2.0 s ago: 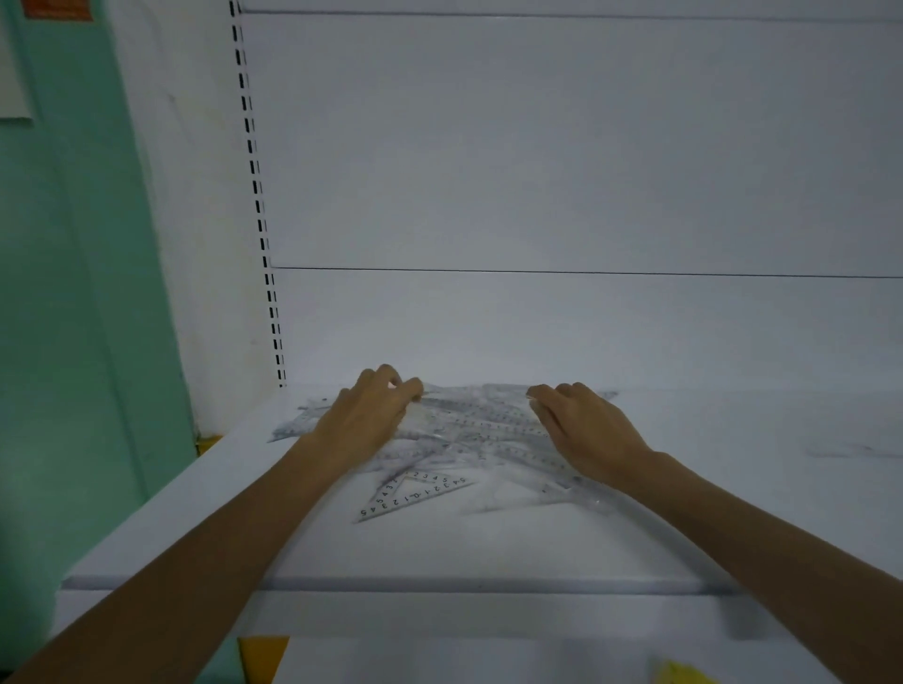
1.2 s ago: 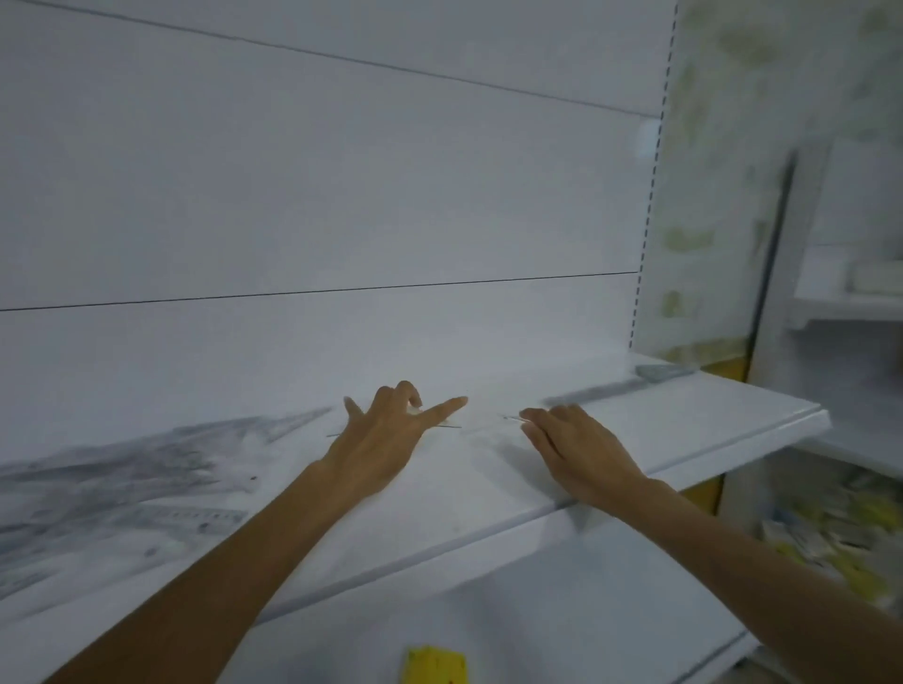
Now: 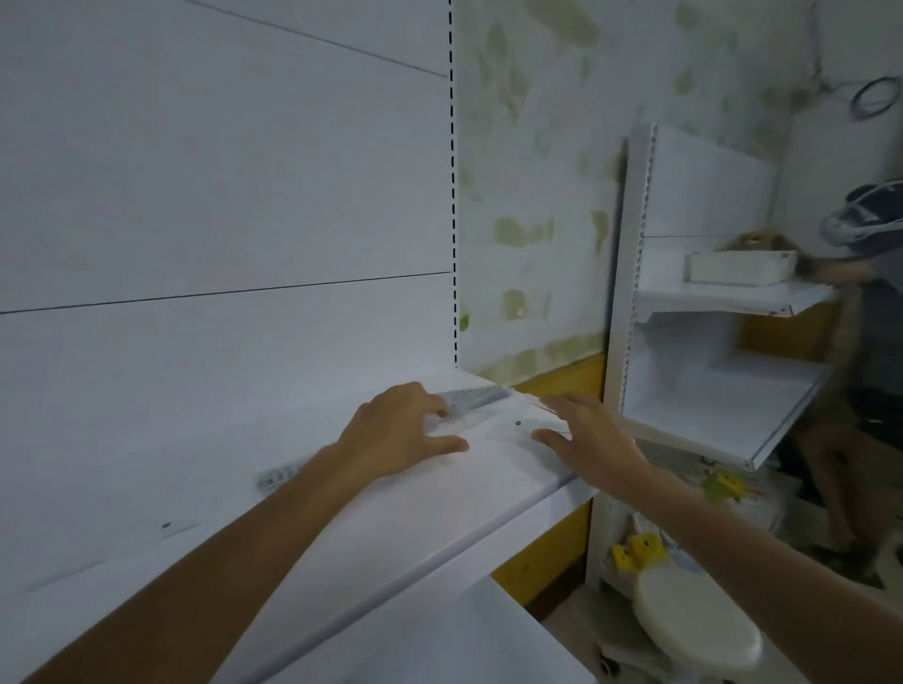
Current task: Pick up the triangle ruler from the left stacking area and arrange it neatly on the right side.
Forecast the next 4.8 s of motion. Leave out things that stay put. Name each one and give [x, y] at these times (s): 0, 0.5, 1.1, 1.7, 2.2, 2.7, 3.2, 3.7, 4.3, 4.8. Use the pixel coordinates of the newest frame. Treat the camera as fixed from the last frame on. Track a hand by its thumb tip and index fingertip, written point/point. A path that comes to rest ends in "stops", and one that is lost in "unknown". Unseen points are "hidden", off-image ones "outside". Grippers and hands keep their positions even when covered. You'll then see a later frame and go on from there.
clear plastic triangle ruler: [459, 416] [417, 395] [415, 401] [478, 382] [484, 392] hidden hidden hidden hidden hidden
clear triangle ruler with a dark dot: [529, 417] [469, 382] [467, 398] hidden hidden hidden hidden hidden hidden hidden
left hand: [468, 441]/[447, 409] [427, 400]/[403, 382] [422, 402]/[405, 393] [487, 388]/[470, 373] [482, 387]/[469, 372] [240, 498]/[225, 485] unknown
right hand: [532, 427]/[538, 393] [473, 384]/[467, 366] [481, 394]/[463, 377] [518, 426]/[495, 415] [514, 430]/[494, 418] [272, 452]/[247, 423] outside outside outside outside

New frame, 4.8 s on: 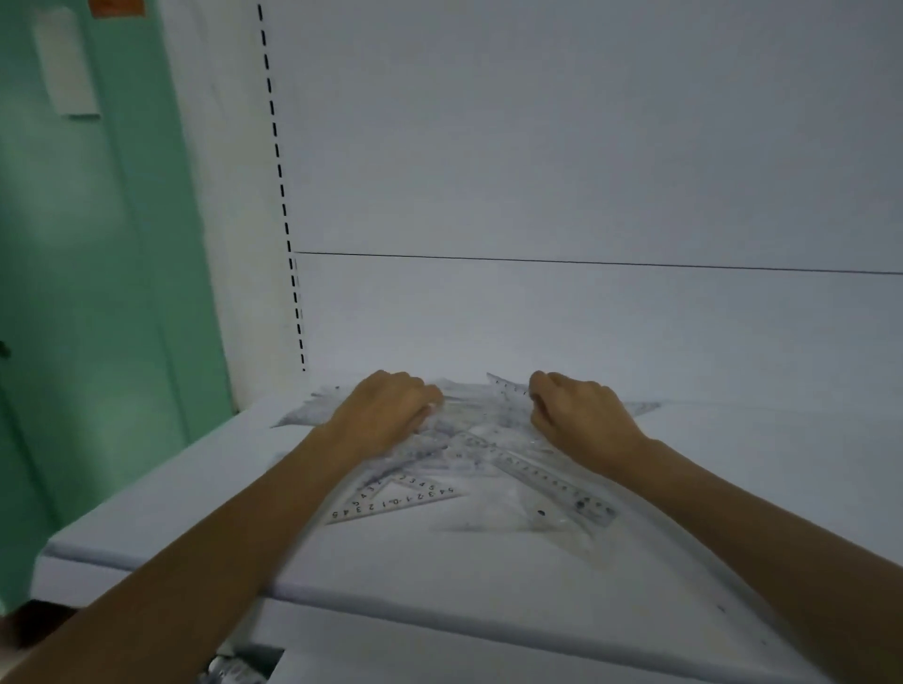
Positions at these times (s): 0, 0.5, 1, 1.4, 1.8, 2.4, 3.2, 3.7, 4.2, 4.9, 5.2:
clear stencil ruler: hidden [593, 411] outside outside outside outside outside outside outside hidden hidden
clear triangle ruler with black markings: [516, 386] [684, 414] outside outside outside outside outside outside outside hidden hidden
left hand: [434, 395]/[445, 389] [557, 412]/[580, 371] outside outside outside outside outside outside outside outside [881, 607]/[855, 596]
right hand: [538, 394]/[540, 393] [693, 417]/[693, 426] outside outside outside outside outside outside outside outside outside/[891, 482]

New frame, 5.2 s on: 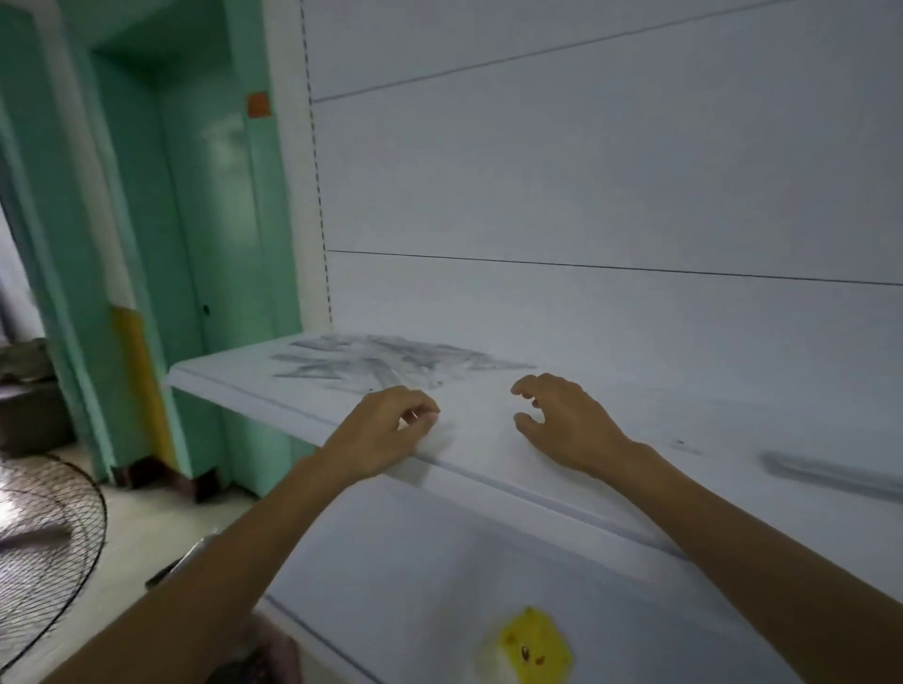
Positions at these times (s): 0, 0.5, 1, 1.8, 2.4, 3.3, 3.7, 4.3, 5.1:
clear straight ruler with black numbers: hidden hidden hidden [321, 357] [320, 350] [414, 360] [607, 440] [776, 457] [750, 425]
clear straight ruler with faint markings: hidden hidden hidden hidden [375, 342] [486, 348] [754, 458] outside [846, 475]
left hand: [430, 416]/[436, 418] [328, 395]/[338, 391] [298, 358]/[304, 353] [308, 358]/[309, 354] [303, 352]/[301, 347] [386, 372]/[386, 359] [565, 443]/[567, 427] [714, 464]/[727, 434] [704, 439]/[698, 413]
right hand: [514, 407]/[509, 381] [408, 374]/[410, 358] [379, 346]/[384, 338] [379, 337]/[384, 335] [383, 360]/[409, 352] [498, 368]/[524, 352] [780, 498]/[816, 481] outside outside/[894, 474]

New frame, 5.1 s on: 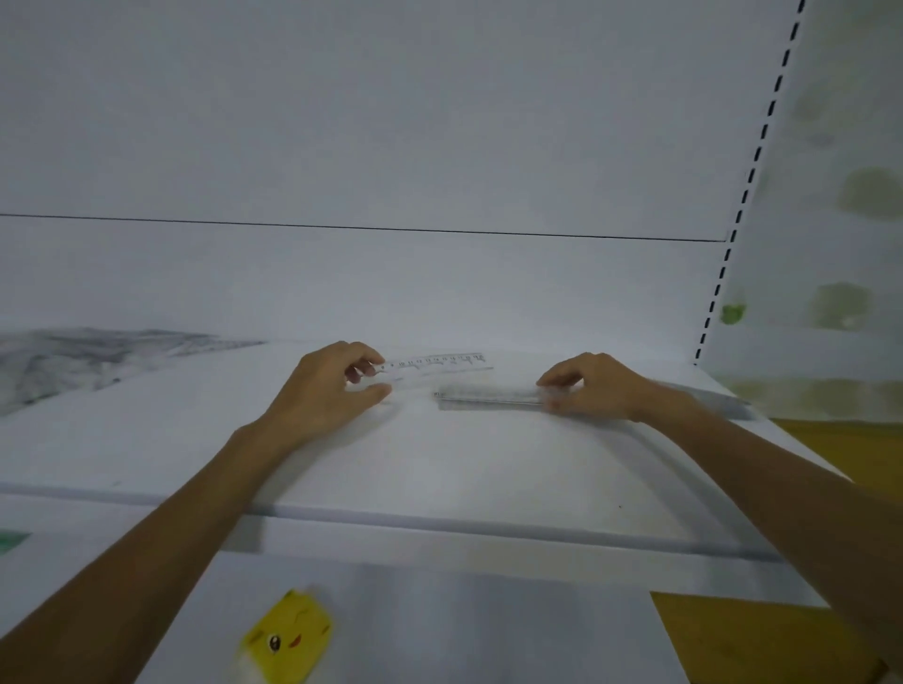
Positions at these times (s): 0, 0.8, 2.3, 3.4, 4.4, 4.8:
clear straight ruler with black numbers: [423, 367] [539, 356] hidden hidden hidden hidden
clear straight ruler with faint markings: [501, 395] [561, 398] hidden hidden hidden hidden
left hand: [385, 387]/[382, 364] [501, 365]/[499, 356] [14, 410]/[32, 394] outside outside outside/[8, 357]
right hand: [545, 403]/[534, 386] [545, 448]/[536, 429] [160, 377]/[177, 338] outside/[20, 362] [27, 341]/[42, 324] [90, 395]/[131, 375]

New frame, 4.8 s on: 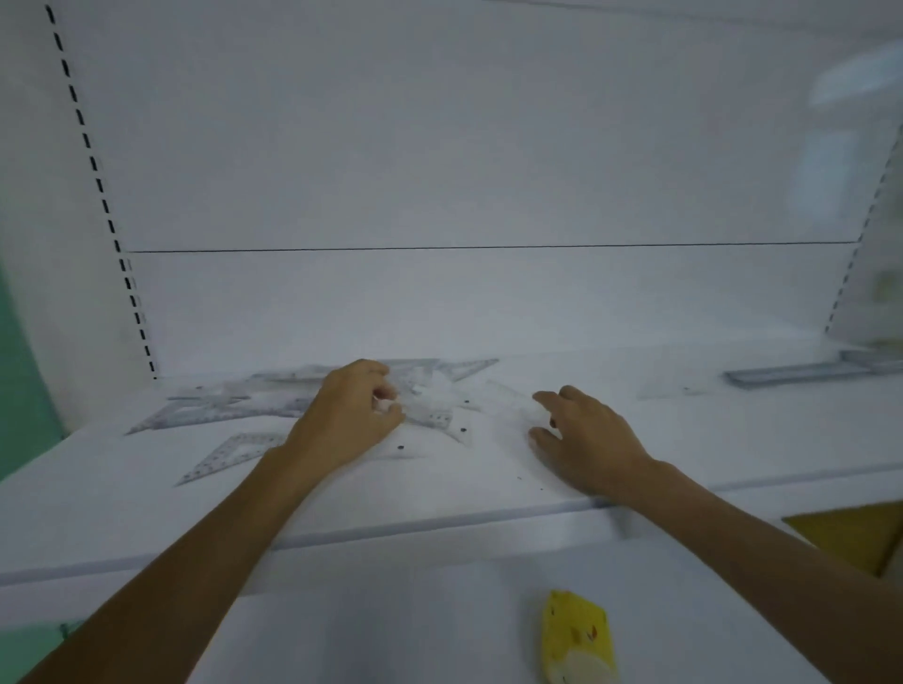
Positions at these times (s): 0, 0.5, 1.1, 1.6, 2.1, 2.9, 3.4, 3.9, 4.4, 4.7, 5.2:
small clear triangle ruler: [412, 388] [599, 367] [699, 383] [680, 383] [679, 384] [670, 389] stops
clear straight ruler: [508, 403] [703, 390] [778, 387] [790, 366] [790, 368] [797, 347] [777, 372] hidden hidden hidden hidden
left hand: [394, 400]/[390, 395] [590, 374]/[577, 360] [683, 377]/[682, 377] [670, 381]/[668, 377] [675, 388]/[665, 368] [803, 406]/[772, 393] [807, 406]/[780, 395] [801, 402]/[779, 401] [611, 431]/[601, 426] [426, 484]/[427, 469] [318, 446]/[320, 434]
right hand: [530, 417]/[533, 396] [732, 397]/[727, 374] [811, 394]/[798, 372] [806, 378]/[800, 355] [812, 379]/[802, 352] [821, 352]/[798, 332] [803, 372]/[778, 363] [791, 371]/[765, 350] [656, 387]/[628, 363] [516, 415]/[490, 388] [414, 396]/[400, 378]

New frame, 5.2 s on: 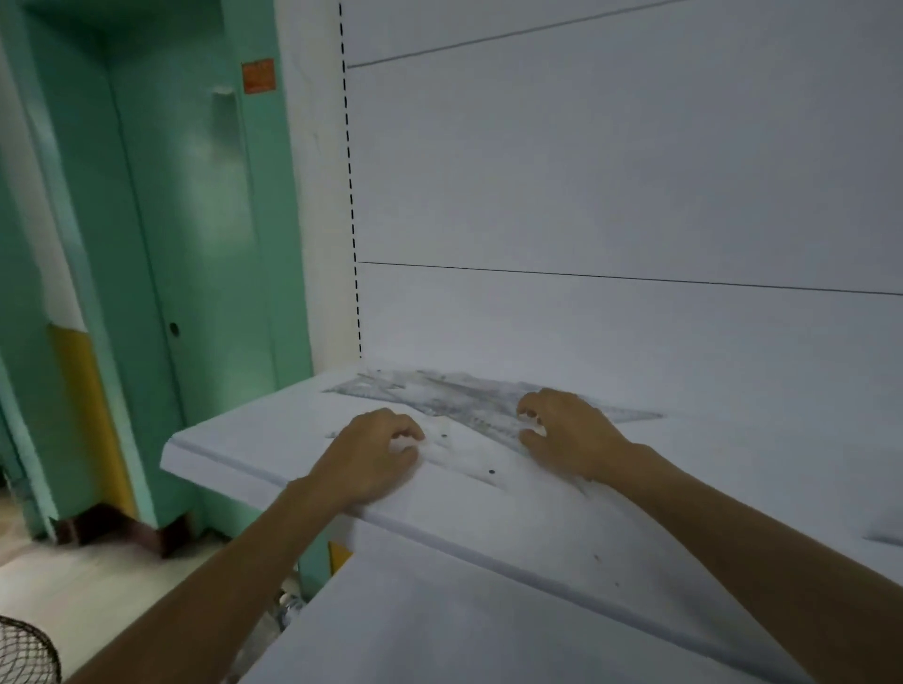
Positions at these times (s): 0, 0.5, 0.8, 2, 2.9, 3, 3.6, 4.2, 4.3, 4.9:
small clear triangle ruler with a dark dot: [437, 441] [437, 441] [441, 427] outside outside outside outside outside outside outside
left hand: [416, 440]/[423, 431] [438, 429]/[436, 400] [440, 430]/[438, 396] outside outside outside outside outside outside outside/[892, 454]
right hand: [518, 423]/[514, 402] [497, 405]/[504, 414] [501, 401]/[495, 409] outside outside outside outside outside outside outside

